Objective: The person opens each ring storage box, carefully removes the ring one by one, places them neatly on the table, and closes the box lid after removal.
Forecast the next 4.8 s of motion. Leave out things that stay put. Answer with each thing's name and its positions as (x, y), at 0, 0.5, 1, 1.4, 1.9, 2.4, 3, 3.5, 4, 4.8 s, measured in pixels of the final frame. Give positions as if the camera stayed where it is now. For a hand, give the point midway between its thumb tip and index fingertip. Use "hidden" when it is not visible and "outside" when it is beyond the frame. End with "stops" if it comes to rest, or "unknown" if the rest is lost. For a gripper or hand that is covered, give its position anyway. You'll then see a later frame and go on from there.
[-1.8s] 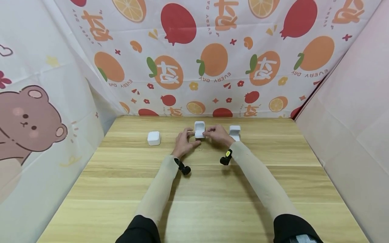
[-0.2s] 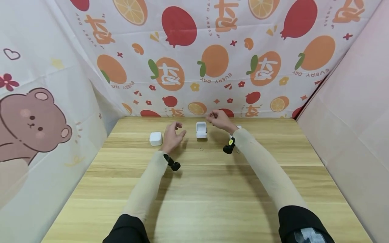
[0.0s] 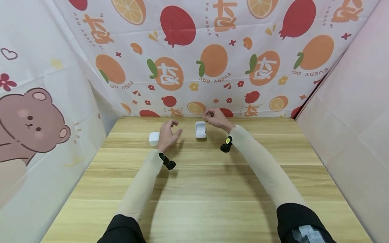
white ring box: (154, 138) (154, 138) (154, 138) (154, 138) (155, 138) (156, 138) (158, 140) (161, 140) stops
left hand: (170, 127) (159, 127) (146, 130) (141, 132) (142, 139) (143, 139) (145, 141) (148, 142) (150, 142) (151, 144)
right hand: (193, 117) (186, 116) (180, 118) (172, 123) (166, 130) (164, 133) (158, 137) (154, 139) (152, 141) (154, 143)

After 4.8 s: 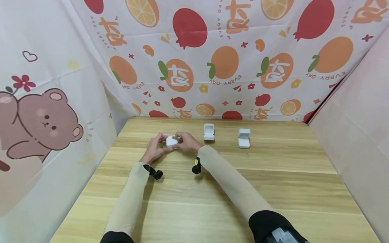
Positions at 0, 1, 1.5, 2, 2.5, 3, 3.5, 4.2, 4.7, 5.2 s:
right hand: (162, 144) (163, 143) (163, 142) (162, 141) (162, 140) (162, 139) (162, 138) stops

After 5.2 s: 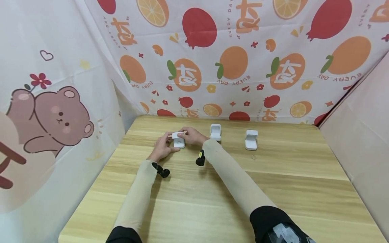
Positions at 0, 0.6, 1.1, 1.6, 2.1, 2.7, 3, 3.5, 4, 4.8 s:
right hand: (168, 135) (167, 134) (167, 133) (167, 132) (167, 131) (169, 131) (170, 130) (175, 125) (175, 127) (174, 134)

